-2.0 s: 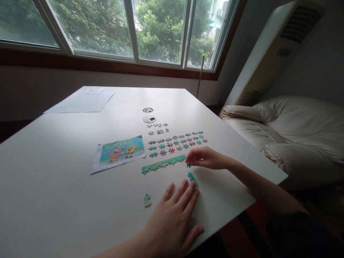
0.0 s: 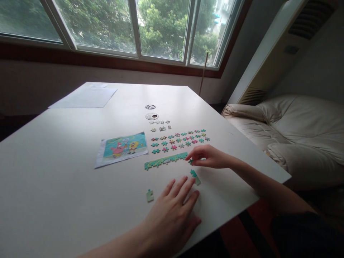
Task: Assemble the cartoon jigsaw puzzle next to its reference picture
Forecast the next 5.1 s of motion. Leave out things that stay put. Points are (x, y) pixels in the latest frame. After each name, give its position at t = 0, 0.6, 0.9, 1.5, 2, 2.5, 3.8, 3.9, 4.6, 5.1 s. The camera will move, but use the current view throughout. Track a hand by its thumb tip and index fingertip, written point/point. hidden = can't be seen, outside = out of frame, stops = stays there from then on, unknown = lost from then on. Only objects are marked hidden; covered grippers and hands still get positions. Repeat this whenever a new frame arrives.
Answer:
teal jigsaw piece: (190, 162) (159, 171) (155, 176) (155, 176) (149, 186) (150, 187) (147, 190) stops
left hand: (197, 217)/(199, 194) (162, 173)/(159, 180) (156, 175)/(153, 182) (151, 175)/(150, 179) (126, 207)/(143, 197) (131, 209)/(150, 198) (131, 227)/(149, 202) (129, 227)/(147, 201) (129, 228)/(145, 204) (130, 227)/(146, 204)
right hand: (193, 165)/(187, 162) (160, 175)/(163, 168) (157, 179)/(158, 175) (162, 176)/(160, 177) (155, 184)/(155, 186) (156, 187)/(155, 187) (191, 161)/(190, 161) (205, 154)/(204, 154) (215, 156)/(212, 152) (215, 156)/(215, 151)

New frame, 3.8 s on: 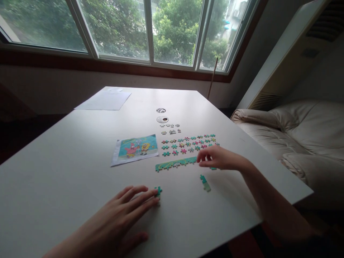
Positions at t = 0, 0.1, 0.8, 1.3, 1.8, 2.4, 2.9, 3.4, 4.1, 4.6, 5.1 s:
teal jigsaw piece: hidden hidden (222, 158) (223, 158) (201, 158) (187, 178) (179, 164) (181, 172) (180, 167) (191, 152) (201, 170)
left hand: (142, 226)/(160, 203) (141, 225)/(158, 202) (140, 227)/(157, 204) (142, 226)/(158, 205) (148, 195)/(156, 194) (186, 181)/(184, 186) (178, 168)/(177, 175) (181, 173)/(178, 179) (178, 169)/(177, 174) (186, 192)/(190, 195) (214, 215)/(210, 188)
right hand: (201, 165)/(200, 166) (216, 160)/(213, 159) (225, 162)/(222, 158) (225, 162)/(225, 157) (203, 160)/(201, 158) (185, 179)/(186, 172) (182, 170)/(183, 170) (181, 175)/(183, 172) (184, 172)/(182, 165) (195, 156)/(194, 151) (204, 173)/(202, 167)

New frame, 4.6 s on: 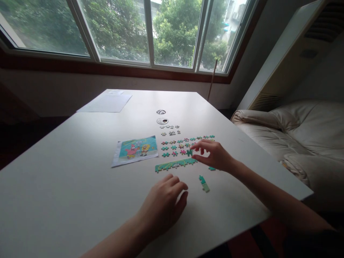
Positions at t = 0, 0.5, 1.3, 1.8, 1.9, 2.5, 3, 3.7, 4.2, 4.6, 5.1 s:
teal jigsaw piece: (190, 153) (199, 170) (199, 173) stops
teal jigsaw piece: (220, 167) (220, 167) (220, 167) (220, 167) (220, 167) (220, 167) (220, 167) (221, 169) (216, 160) (201, 169) (200, 169)
left hand: (185, 192)/(188, 195) (212, 215)/(209, 189) (212, 214)/(209, 189) (212, 214)/(209, 190) (211, 213)/(209, 189) (211, 213)/(210, 190) (209, 211)/(209, 190) (208, 211)/(209, 190) (210, 213)/(210, 191) stops
right hand: (194, 157)/(192, 152) (203, 174)/(201, 168) (200, 177)/(199, 173) (199, 175)/(199, 173) (198, 175)/(199, 173) (213, 154)/(214, 155) (219, 165)/(219, 163) (224, 173)/(224, 168) (218, 161)/(216, 162) (201, 164)/(195, 167) (200, 167)/(195, 168)

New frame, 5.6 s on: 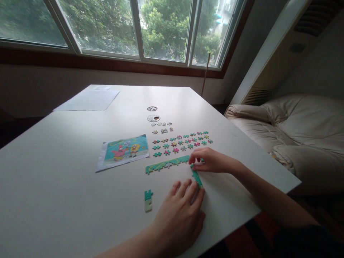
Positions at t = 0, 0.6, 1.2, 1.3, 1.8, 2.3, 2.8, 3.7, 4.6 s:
right hand: (195, 168)/(192, 167) (202, 150)/(203, 151) (209, 149)/(209, 150) (209, 149)/(209, 151) (210, 153)/(208, 153) (210, 152)/(208, 153) (210, 153)/(209, 153) (200, 171)/(191, 170) (203, 161)/(198, 160)

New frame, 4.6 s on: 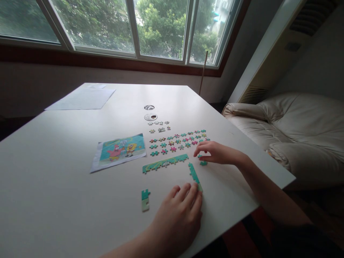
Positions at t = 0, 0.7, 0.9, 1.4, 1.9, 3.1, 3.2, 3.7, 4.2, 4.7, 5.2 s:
teal jigsaw piece: (145, 193) (145, 193) (145, 193) (145, 193) (145, 193) (145, 193) (145, 193) (145, 193) (145, 193) (148, 199) (162, 191)
teal jigsaw piece: (203, 163) hidden hidden hidden (203, 163) (159, 187) (153, 188) (150, 186) (150, 187) (151, 188) (162, 181)
pale green corner jigsaw piece: (145, 205) (145, 205) (145, 205) (145, 205) (145, 205) (145, 205) (145, 205) (145, 205) (145, 205) (148, 211) (163, 200)
left hand: (199, 210)/(203, 195) (198, 209)/(202, 194) (199, 209)/(202, 195) (198, 209)/(201, 193) (200, 209)/(202, 190) (134, 215)/(149, 207) (134, 215)/(149, 207) (134, 216)/(149, 206) (134, 215)/(150, 207) (136, 209)/(150, 196) (149, 203)/(163, 188)
right hand: (200, 159)/(195, 159) (198, 166)/(189, 168) (196, 172)/(188, 174) (196, 170)/(190, 171) (205, 163)/(205, 162) (157, 189)/(156, 187) (153, 190)/(153, 186) (152, 186)/(150, 185) (154, 180)/(157, 177) (199, 155)/(200, 155) (201, 165)/(202, 165)

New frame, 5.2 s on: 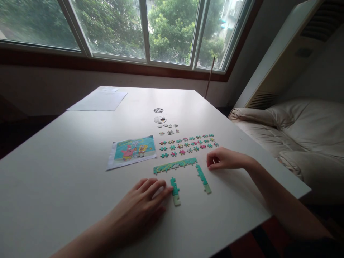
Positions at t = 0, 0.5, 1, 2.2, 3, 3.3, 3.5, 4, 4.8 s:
teal jigsaw piece: (198, 167) (198, 167) (198, 167) (199, 167) (192, 174) (193, 181) stops
short teal and green jigsaw strip: (206, 185) (206, 185) (206, 185) (207, 181) (207, 176) (206, 176) (206, 177) (206, 177) (209, 173)
left hand: (161, 203)/(174, 190) (159, 201)/(174, 193) (159, 202)/(176, 195) (159, 201)/(175, 195) (159, 201)/(174, 197) (162, 203)/(175, 196) (168, 204)/(178, 198) (189, 214)/(194, 205) (177, 219)/(182, 210)
right hand: (211, 169)/(211, 170) (209, 176)/(215, 174) (207, 181)/(214, 175) (207, 189)/(210, 178) (212, 182)/(210, 175) (212, 181)/(212, 177) (212, 180)/(211, 177) (211, 181)/(208, 175) (210, 175)/(209, 174)

